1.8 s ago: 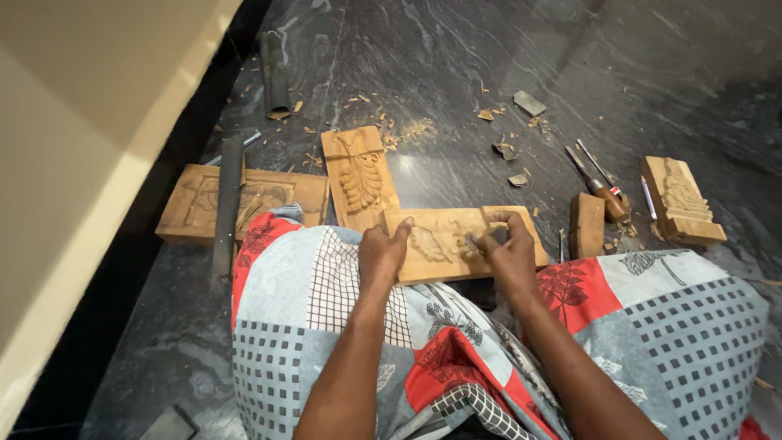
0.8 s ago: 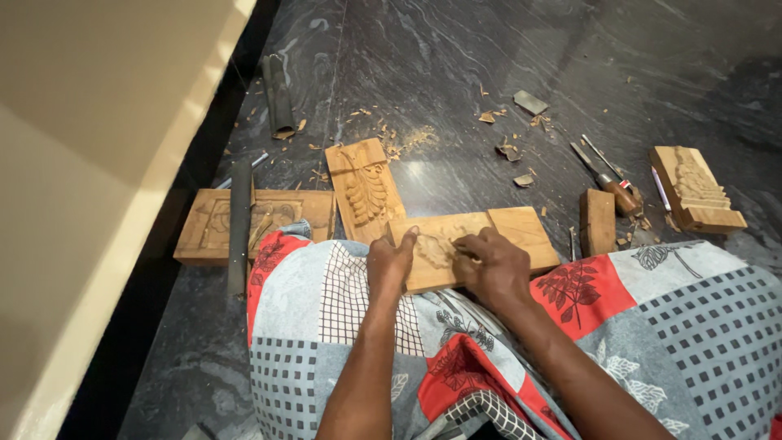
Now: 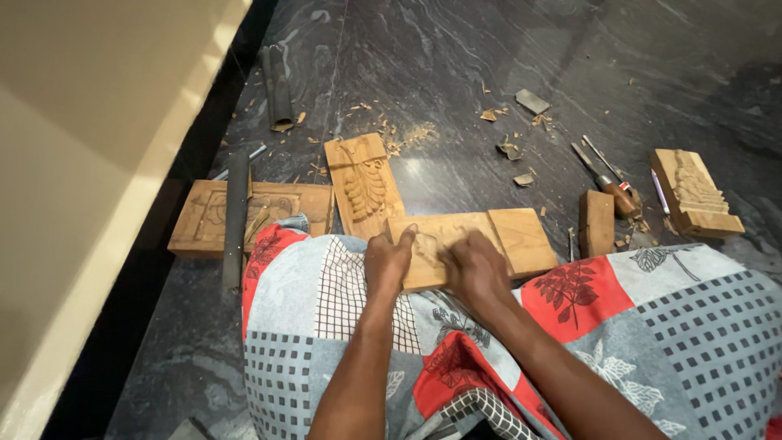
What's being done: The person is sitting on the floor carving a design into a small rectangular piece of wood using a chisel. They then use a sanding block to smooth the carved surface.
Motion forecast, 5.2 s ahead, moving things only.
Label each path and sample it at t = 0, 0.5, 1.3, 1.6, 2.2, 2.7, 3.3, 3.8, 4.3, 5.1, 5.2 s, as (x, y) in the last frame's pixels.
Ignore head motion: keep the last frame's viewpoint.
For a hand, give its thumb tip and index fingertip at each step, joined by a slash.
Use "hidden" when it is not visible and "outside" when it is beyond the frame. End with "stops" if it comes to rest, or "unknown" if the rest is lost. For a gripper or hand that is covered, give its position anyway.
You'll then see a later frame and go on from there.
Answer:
small dark folded sandpaper piece: (446, 255) (446, 258) (444, 260) (451, 268) (431, 238) (442, 254) (442, 250) (425, 238) (449, 253) (487, 233) (468, 237)
right hand: (446, 258)/(452, 259) (439, 255)/(446, 261) (441, 257)/(451, 259) (443, 262)/(451, 265) (441, 249)/(447, 253) (441, 254)/(448, 258) (441, 251)/(447, 255) (437, 244)/(442, 246) (446, 254)/(451, 256) (475, 233)/(472, 233) (461, 239)/(463, 238)

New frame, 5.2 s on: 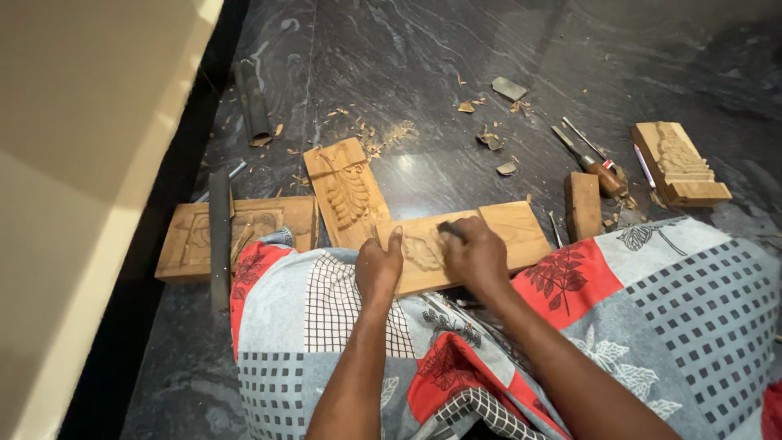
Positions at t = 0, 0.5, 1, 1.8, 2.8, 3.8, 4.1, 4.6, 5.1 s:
small dark folded sandpaper piece: (451, 230) (428, 228) (448, 248) (471, 222) (435, 245) (423, 209) (505, 221) (464, 235) (428, 234)
right hand: (443, 233)/(446, 231) (434, 237)/(439, 235) (438, 251)/(446, 251) (462, 226)/(459, 228) (438, 249)/(443, 249) (421, 216)/(424, 216) (495, 220)/(491, 223) (457, 242)/(456, 244) (439, 246)/(440, 245)

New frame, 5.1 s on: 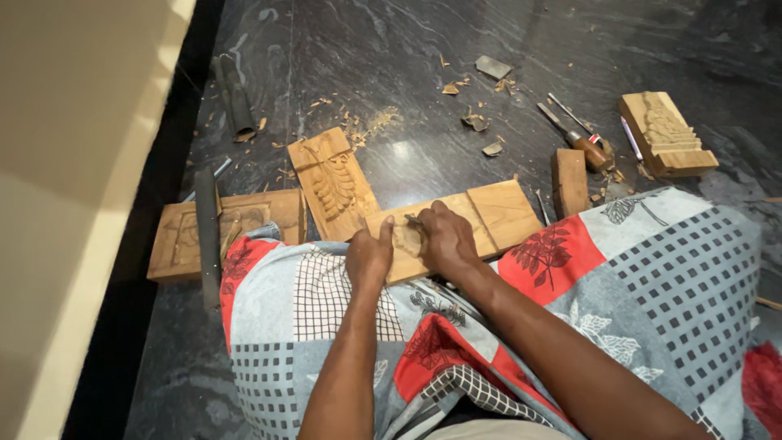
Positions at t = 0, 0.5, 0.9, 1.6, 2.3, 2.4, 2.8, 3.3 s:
small dark folded sandpaper piece: (414, 222) (424, 243) (427, 247) (407, 198) (449, 227) (433, 238) (437, 248) (431, 228)
right hand: (426, 234)/(427, 233) (429, 244)/(429, 245) (426, 245)/(429, 246) (412, 204)/(409, 200) (444, 236)/(447, 234) (436, 244)/(439, 241) (431, 245)/(440, 246) (432, 236)/(435, 233)

